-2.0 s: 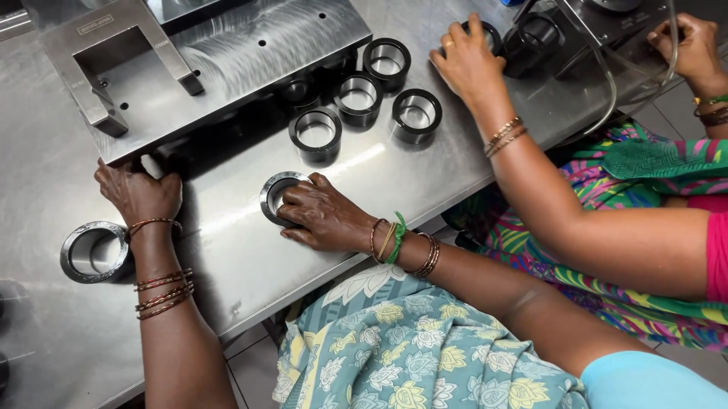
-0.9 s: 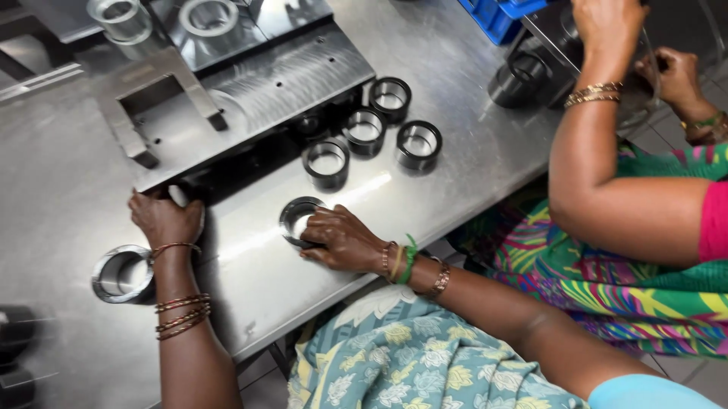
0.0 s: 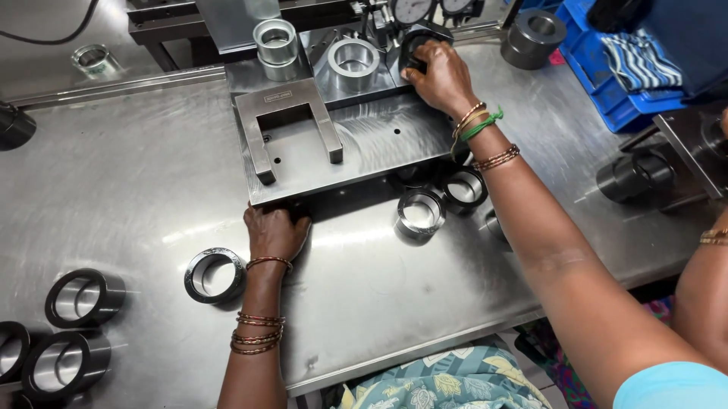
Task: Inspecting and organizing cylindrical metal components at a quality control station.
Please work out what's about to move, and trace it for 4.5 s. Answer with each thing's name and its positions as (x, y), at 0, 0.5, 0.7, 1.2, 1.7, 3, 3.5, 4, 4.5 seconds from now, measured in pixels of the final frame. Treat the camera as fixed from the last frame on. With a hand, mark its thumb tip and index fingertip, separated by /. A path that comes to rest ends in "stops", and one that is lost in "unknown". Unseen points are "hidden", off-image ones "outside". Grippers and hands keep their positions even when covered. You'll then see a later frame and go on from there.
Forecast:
black flanged metal bushing: (422, 48) (419, 44) (389, 108) (289, 166) (317, 128) (368, 244) (281, 249) stops
black flanged metal bushing: (420, 214) (420, 214) (420, 214) (420, 214) (420, 214) (420, 214) (423, 228) (439, 221) (413, 229)
left hand: (309, 220)/(290, 232) (307, 220)/(288, 230) (306, 217)/(287, 228) (305, 218)/(288, 219) (333, 212)/(316, 209) (315, 207)/(294, 192) (318, 205)/(296, 194) (321, 202)/(298, 197) (456, 290)/(442, 228)
right hand: (404, 74)/(417, 54) (397, 67)/(411, 48) (378, 128)/(387, 107) (290, 198)/(292, 175) (316, 160)/(323, 147) (376, 264)/(379, 246) (407, 233)/(412, 205) (429, 246)/(443, 221) (405, 261)/(407, 235)

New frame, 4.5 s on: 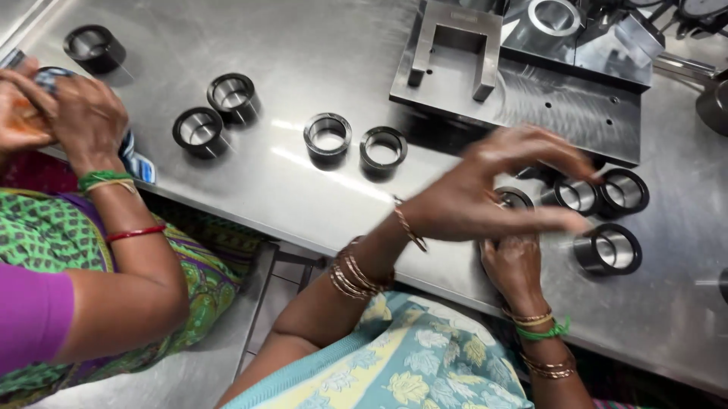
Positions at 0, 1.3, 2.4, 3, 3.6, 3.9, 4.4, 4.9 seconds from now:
black flanged metal bushing: (511, 206) (516, 208) (522, 199) (631, 52) (614, 25) (593, 69) (450, 80) (445, 49)
left hand: (563, 240)/(582, 186) (450, 184)/(428, 169) (439, 78)/(411, 38) (427, 73)/(403, 41) (427, 76)/(402, 42) (428, 76)/(397, 37) (418, 60)/(381, 29) (408, 54)/(379, 33)
right hand: (481, 231)/(498, 211) (484, 229)/(498, 215) (502, 215)/(509, 207) (593, 71)/(624, 53) (591, 40)/(617, 25) (563, 86)/(590, 72) (429, 113)/(442, 93) (424, 72)/(435, 55)

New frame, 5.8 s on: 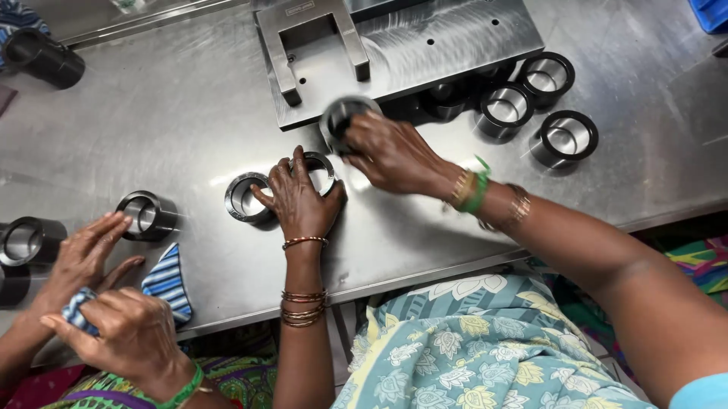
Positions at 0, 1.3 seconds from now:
black flanged metal bushing: (312, 175) (250, 167)
black flanged metal bushing: (349, 124) (291, 209)
black flanged metal bushing: (504, 110) (503, 141)
shiny-rimmed flanged metal bushing: (250, 198) (214, 208)
left hand: (344, 189)/(296, 151) (295, 169)/(257, 165)
right hand: (346, 158)/(350, 144) (480, 166)/(490, 150)

